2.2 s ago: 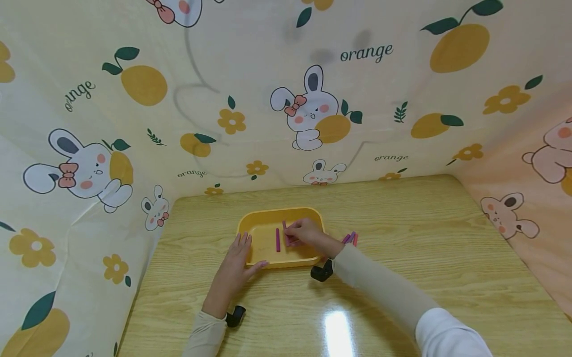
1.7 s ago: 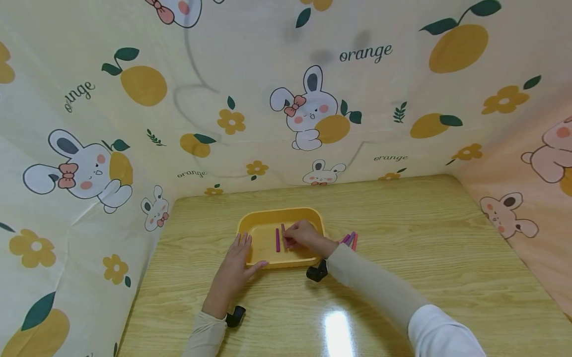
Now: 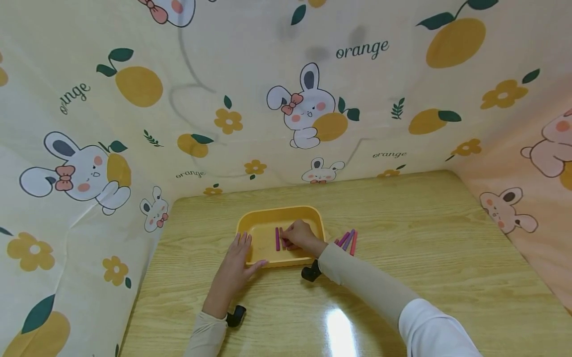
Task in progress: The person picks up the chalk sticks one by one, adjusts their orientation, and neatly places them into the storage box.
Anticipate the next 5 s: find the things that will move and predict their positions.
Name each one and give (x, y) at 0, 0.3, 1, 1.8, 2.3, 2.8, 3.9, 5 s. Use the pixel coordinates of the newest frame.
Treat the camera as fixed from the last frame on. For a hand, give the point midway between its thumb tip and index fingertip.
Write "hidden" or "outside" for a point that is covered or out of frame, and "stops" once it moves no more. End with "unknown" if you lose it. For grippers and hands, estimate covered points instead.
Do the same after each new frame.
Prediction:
right hand: (286, 236) (286, 236) (286, 236) (290, 227) (307, 215) (329, 208) (365, 224) (362, 243)

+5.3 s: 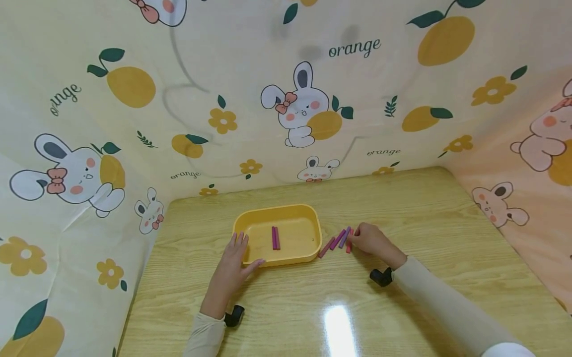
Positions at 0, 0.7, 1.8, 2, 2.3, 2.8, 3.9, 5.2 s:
coral red chalk stick: (349, 241) (353, 240) (356, 235) (357, 231) (354, 227) (348, 224) (321, 220) (300, 227)
right hand: (358, 241) (360, 244) (361, 235) (361, 229) (357, 223) (351, 219) (325, 215) (304, 221)

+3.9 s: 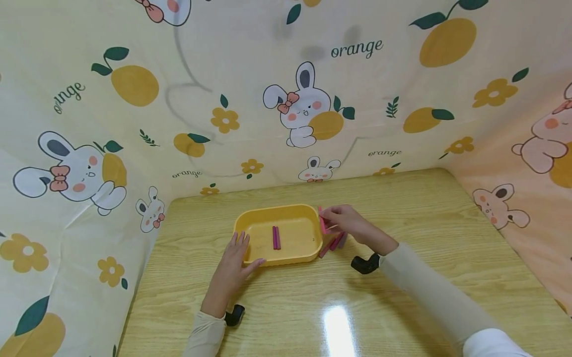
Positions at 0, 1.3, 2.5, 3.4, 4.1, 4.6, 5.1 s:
coral red chalk stick: (322, 220) (302, 227) (290, 230) (285, 233) (284, 236) stops
right hand: (326, 215) (305, 221) (293, 227) (289, 230) stops

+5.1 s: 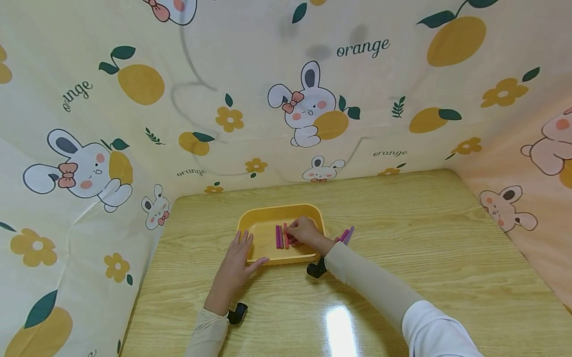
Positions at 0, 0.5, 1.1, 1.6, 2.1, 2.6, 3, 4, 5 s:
right hand: (290, 232) (290, 232) (290, 232) (290, 232) (290, 231) (291, 225) (302, 213) (345, 207) (359, 235)

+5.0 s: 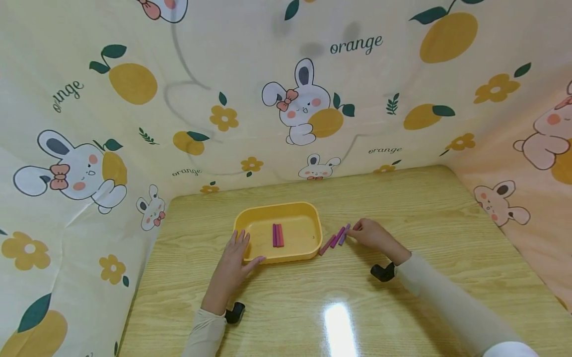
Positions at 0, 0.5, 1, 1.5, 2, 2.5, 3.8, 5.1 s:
light purple chalk stick: (344, 235) (343, 235) (342, 233) (342, 231) (343, 230) (343, 230) (343, 218) (314, 218)
right hand: (355, 233) (353, 234) (351, 232) (348, 229) (347, 233) (348, 230) (346, 212) (317, 213)

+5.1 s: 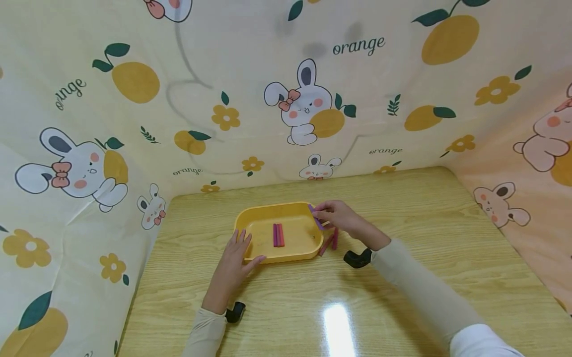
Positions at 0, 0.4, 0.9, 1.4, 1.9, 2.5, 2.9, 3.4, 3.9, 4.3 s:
light purple chalk stick: (316, 217) (307, 221) (297, 223) (289, 226) (287, 229) (287, 232) stops
right hand: (318, 213) (311, 217) (299, 220) (291, 223) (290, 226) (291, 230) stops

